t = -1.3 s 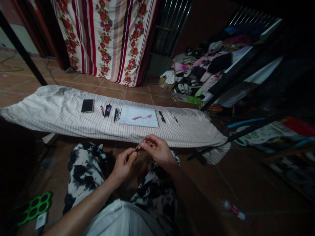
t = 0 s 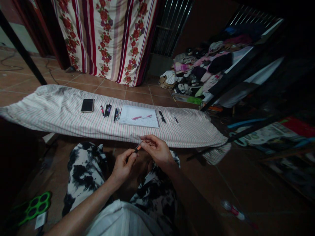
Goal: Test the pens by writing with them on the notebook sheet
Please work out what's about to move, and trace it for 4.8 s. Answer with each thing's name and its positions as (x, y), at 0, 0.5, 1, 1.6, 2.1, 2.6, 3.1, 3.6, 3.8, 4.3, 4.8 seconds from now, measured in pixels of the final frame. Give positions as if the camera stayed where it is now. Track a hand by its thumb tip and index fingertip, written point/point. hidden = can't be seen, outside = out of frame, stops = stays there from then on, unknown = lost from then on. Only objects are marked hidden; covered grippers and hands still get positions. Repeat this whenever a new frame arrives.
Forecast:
orange pen top section: (140, 146) (140, 144) (139, 146) (141, 144) (140, 144) (140, 145) (145, 137) (152, 140) (151, 142) (151, 144) (151, 139)
left hand: (137, 153)/(139, 156) (135, 153)/(138, 156) (135, 153)/(138, 155) (136, 152)/(139, 152) (136, 152)/(138, 149) (138, 150)/(139, 147) (137, 151)/(138, 150) (137, 150)/(140, 147) (138, 149)/(141, 147) (139, 152)/(143, 150) (142, 141)/(144, 139)
right hand: (140, 143)/(141, 139) (142, 142)/(139, 137) (139, 144)/(139, 138) (141, 142)/(138, 137) (141, 141)/(141, 138) (140, 141)/(141, 139) (146, 135)/(146, 132) (151, 135)/(148, 134) (144, 139)/(143, 138) (141, 142)/(140, 141) (143, 136)/(141, 138)

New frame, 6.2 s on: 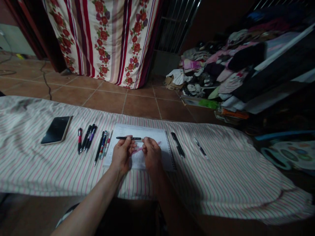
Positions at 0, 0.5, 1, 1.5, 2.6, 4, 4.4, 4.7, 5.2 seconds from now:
black pen barrel: (126, 138) (123, 137) (122, 136) (121, 135) (120, 137) (119, 138) (114, 137) (118, 136) (123, 138)
thin pen ink refill: (137, 139) (138, 139) (146, 137) (152, 138) (148, 140) (145, 140) (145, 139) (145, 139) (147, 137)
left hand: (130, 139)/(131, 137) (124, 137)/(126, 136) (125, 135)/(125, 136) (124, 138)/(125, 137) (122, 141)/(123, 142) (121, 142)/(121, 142) (118, 137)/(118, 138) (116, 136)/(120, 136) (121, 137)/(123, 136)
right hand: (145, 137)/(144, 140) (148, 137)/(146, 139) (157, 137)/(157, 138) (163, 137)/(162, 139) (159, 138)/(159, 139) stops

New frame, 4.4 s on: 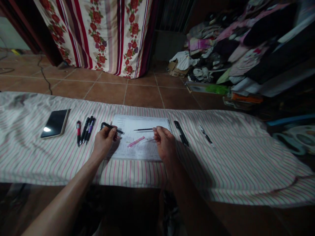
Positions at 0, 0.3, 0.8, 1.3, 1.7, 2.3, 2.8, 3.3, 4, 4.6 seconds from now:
black pen barrel: (113, 128) (116, 127) (121, 129) (123, 128) (124, 127) (121, 126) (122, 126) (126, 127) (129, 129) (130, 130)
thin pen ink refill: (145, 129) (145, 129) (147, 127) (148, 125) (149, 126) (147, 125) (150, 125) (143, 131) (138, 135) (139, 136)
left hand: (116, 128)/(117, 129) (114, 127)/(118, 127) (119, 128)/(120, 127) (121, 129)/(121, 126) (121, 129)/(122, 125) (119, 128)/(119, 124) (119, 127)/(118, 125) (122, 129)/(123, 126) stops
right hand: (157, 127)/(157, 128) (156, 126)/(156, 127) (159, 126)/(159, 126) (162, 124)/(161, 125) (163, 123)/(163, 123) (162, 123)/(163, 122) (167, 123)/(166, 121) (162, 137)/(158, 133) (148, 148)/(141, 142) (148, 147)/(142, 141)

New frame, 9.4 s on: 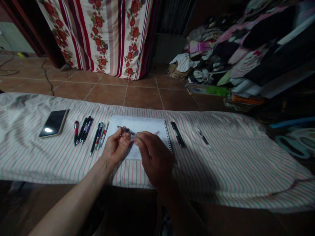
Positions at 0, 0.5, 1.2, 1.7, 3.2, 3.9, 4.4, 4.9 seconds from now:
left hand: (121, 129)/(122, 128) (121, 129)/(122, 128) (123, 130)/(126, 129) (126, 130)/(128, 131) (127, 129)/(129, 134) stops
right hand: (140, 142)/(134, 138) (141, 139)/(137, 136) (138, 140)/(136, 139) (135, 138)/(133, 138) stops

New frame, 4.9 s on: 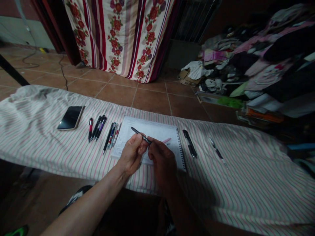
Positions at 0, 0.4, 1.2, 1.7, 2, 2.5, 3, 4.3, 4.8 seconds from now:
black pen barrel: (141, 135) (142, 135) (144, 145) (145, 147) (145, 148) (139, 143) (137, 140) (134, 145) (132, 141)
left hand: (144, 134)/(144, 139) (144, 134)/(145, 138) (144, 151)/(150, 143) (143, 151)/(151, 141) (144, 151)/(152, 140) (142, 146)/(145, 137) (139, 143)/(141, 133) (136, 137)/(134, 130) (133, 133)/(131, 127)
right hand: (151, 143)/(147, 138) (153, 140)/(152, 137) (152, 146)/(149, 144) (152, 144)/(150, 146) (153, 144)/(150, 147) (161, 137)/(149, 140) (157, 146)/(154, 136) (160, 142)/(160, 138) (161, 142)/(162, 138)

